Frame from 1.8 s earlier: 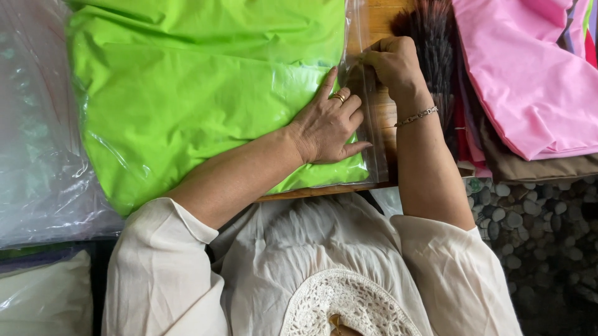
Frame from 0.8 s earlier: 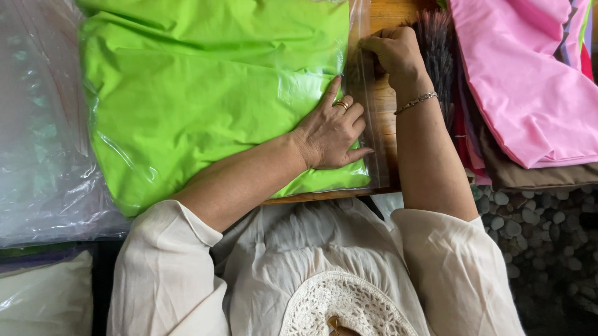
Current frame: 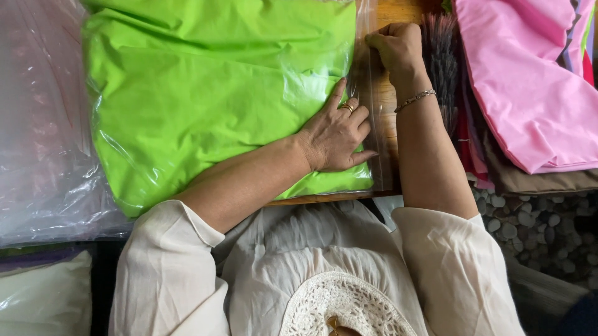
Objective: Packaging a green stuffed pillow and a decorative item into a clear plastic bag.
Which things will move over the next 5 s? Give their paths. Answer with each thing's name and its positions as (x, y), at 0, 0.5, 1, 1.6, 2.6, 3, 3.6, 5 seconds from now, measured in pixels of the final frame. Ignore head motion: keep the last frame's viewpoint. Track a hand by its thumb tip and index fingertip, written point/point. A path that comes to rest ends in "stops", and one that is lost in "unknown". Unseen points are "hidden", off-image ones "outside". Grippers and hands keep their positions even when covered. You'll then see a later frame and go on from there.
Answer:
green pillow in clear zip bag: (227, 93) (228, 94) (226, 93) (230, 95) (233, 95) (231, 95) (235, 96) (235, 113)
left hand: (376, 156)/(356, 126) (375, 133)/(364, 116) (372, 119)/(367, 108) (346, 136)/(375, 99) (365, 132)/(377, 99) (364, 131)/(378, 99) (368, 124)/(370, 110) (382, 183)/(384, 144)
right hand: (364, 37)/(370, 44) (362, 91)/(370, 102) (375, 122)/(376, 125) (378, 134)/(382, 143) (381, 163)/(399, 182) (388, 180)/(407, 199) (385, 192)/(397, 212) (368, 93)/(373, 95)

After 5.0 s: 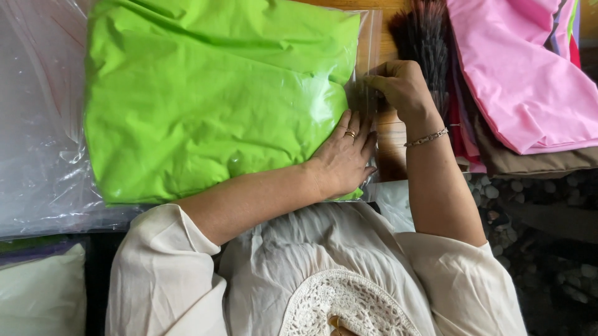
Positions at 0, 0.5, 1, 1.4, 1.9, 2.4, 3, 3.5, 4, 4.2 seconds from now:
right hand: (361, 78)/(366, 80) (364, 57)/(370, 61) (364, 28)/(373, 38) (366, 29)/(369, 36) (364, 16)/(367, 22) (365, 5)/(371, 10) outside/(369, 3) (355, 36)/(360, 43) (359, 23)/(367, 26) (359, 11)/(368, 11)

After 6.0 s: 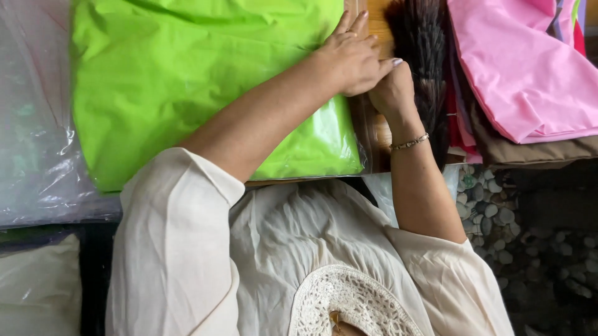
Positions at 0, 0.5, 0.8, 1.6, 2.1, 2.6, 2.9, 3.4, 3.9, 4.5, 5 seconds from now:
green pillow in clear zip bag: (217, 78) (217, 79) (220, 78) (225, 83) (226, 85) (228, 84) (226, 86) (226, 87) (226, 93) (244, 103) (249, 97)
left hand: (402, 63)/(378, 50) (375, 66)/(373, 49) (375, 68)/(374, 46) (379, 67)/(379, 41) (323, 15)/(297, 3) (368, 140)/(372, 97) (368, 140)/(368, 97) (370, 144)/(373, 103) (384, 146)/(375, 109) (343, 148)/(326, 52) (317, 158)/(345, 97)
right hand: (373, 77)/(385, 83) (363, 92)/(375, 106) (369, 135)/(374, 147) (376, 162)/(391, 188) (365, 175)/(394, 191) (370, 69)/(367, 41) (357, 45)/(355, 23) (359, 4)/(367, 8) (359, 9)/outside (404, 25)/(391, 22) (308, 54)/(318, 41)

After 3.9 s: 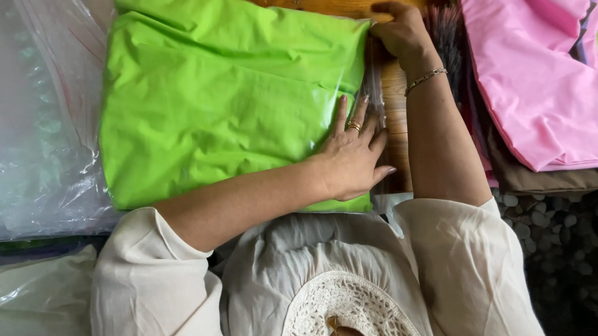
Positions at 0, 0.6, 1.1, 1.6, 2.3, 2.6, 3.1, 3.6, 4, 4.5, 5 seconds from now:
green pillow in clear zip bag: (239, 108) (257, 120) (261, 117) (347, 73) (331, 66) (322, 65) (316, 73) (312, 76) (311, 76) (310, 74) (327, 69)
left hand: (395, 167)/(387, 128) (353, 169)/(339, 74) (327, 177)/(357, 118) (282, 123)/(332, 97) (330, 115)/(335, 76) (324, 100)/(327, 65) (380, 152)/(364, 117) (361, 119)/(369, 133) (370, 135)/(374, 137) (351, 121)/(350, 132) (296, 113)/(296, 124)
right hand: (373, 27)/(376, 10) (419, 45)/(406, 41) (321, 76)/(331, 63) (426, 65)/(434, 75) (360, 143)/(357, 122) (388, 166)/(372, 141) (385, 130)/(391, 130) (385, 135)/(395, 138) (390, 147)/(407, 152) (403, 137)/(417, 144) (439, 120)/(458, 131)

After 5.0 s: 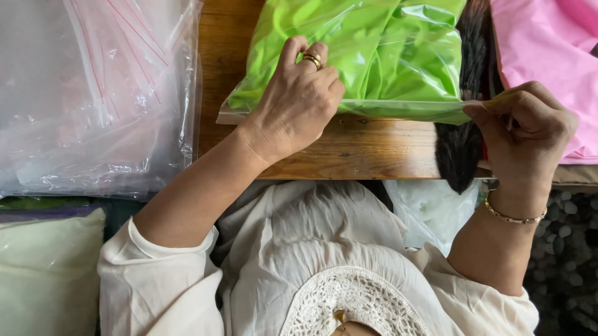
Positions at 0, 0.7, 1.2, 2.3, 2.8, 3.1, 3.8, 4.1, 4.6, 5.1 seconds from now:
green pillow in clear zip bag: (357, 41) (371, 40) (373, 52) (377, 54) (375, 48) (374, 45) (374, 46) (375, 46) (373, 43) (366, 42)
left hand: (322, 84)/(321, 96) (276, 77)/(283, 87) (307, 77)/(300, 104) (307, 77)/(304, 66) (301, 58)/(305, 61) (298, 57)/(293, 61) (290, 63)/(288, 66) (289, 66)/(286, 65) (283, 52)/(279, 69) (253, 38)/(252, 56)
right hand: (463, 101)/(482, 113) (494, 112)/(503, 86) (353, 89)/(346, 106) (326, 72)/(337, 75) (319, 62)/(331, 66) (309, 68)/(320, 70) (294, 66)/(302, 65) (290, 70)/(299, 70) (304, 78)/(319, 80) (358, 111)/(370, 117)

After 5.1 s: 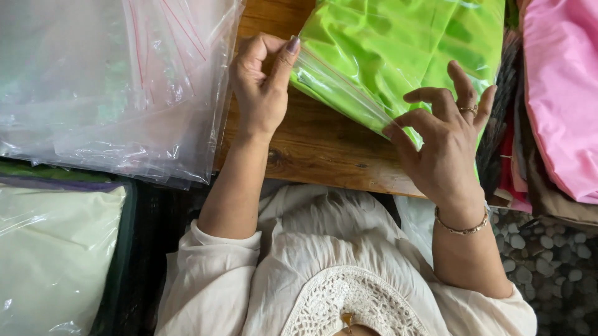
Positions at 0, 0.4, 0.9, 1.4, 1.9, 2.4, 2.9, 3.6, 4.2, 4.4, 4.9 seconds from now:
green pillow in clear zip bag: (404, 62) (397, 62) (400, 62) (389, 66) (369, 67) (367, 69) (365, 67) (395, 67) (376, 69) (365, 73) (356, 79)
left hand: (296, 46)/(292, 62) (281, 30)/(280, 44) (274, 22)/(276, 36) (264, 22)/(268, 37) (431, 159)/(433, 139) (439, 138)/(436, 156) (388, 128)/(398, 137) (336, 115)/(324, 109) (248, 57)/(246, 58) (228, 42)/(229, 46) (326, 119)/(270, 79)
right hand: (385, 126)/(396, 133) (425, 151)/(435, 163) (447, 165)/(489, 190) (447, 186)/(462, 193) (441, 168)/(453, 173) (452, 160)/(461, 175) (448, 154)/(464, 163) (506, 152)/(512, 161) (444, 191)/(462, 198) (370, 215)/(395, 219) (495, 72)/(487, 14)

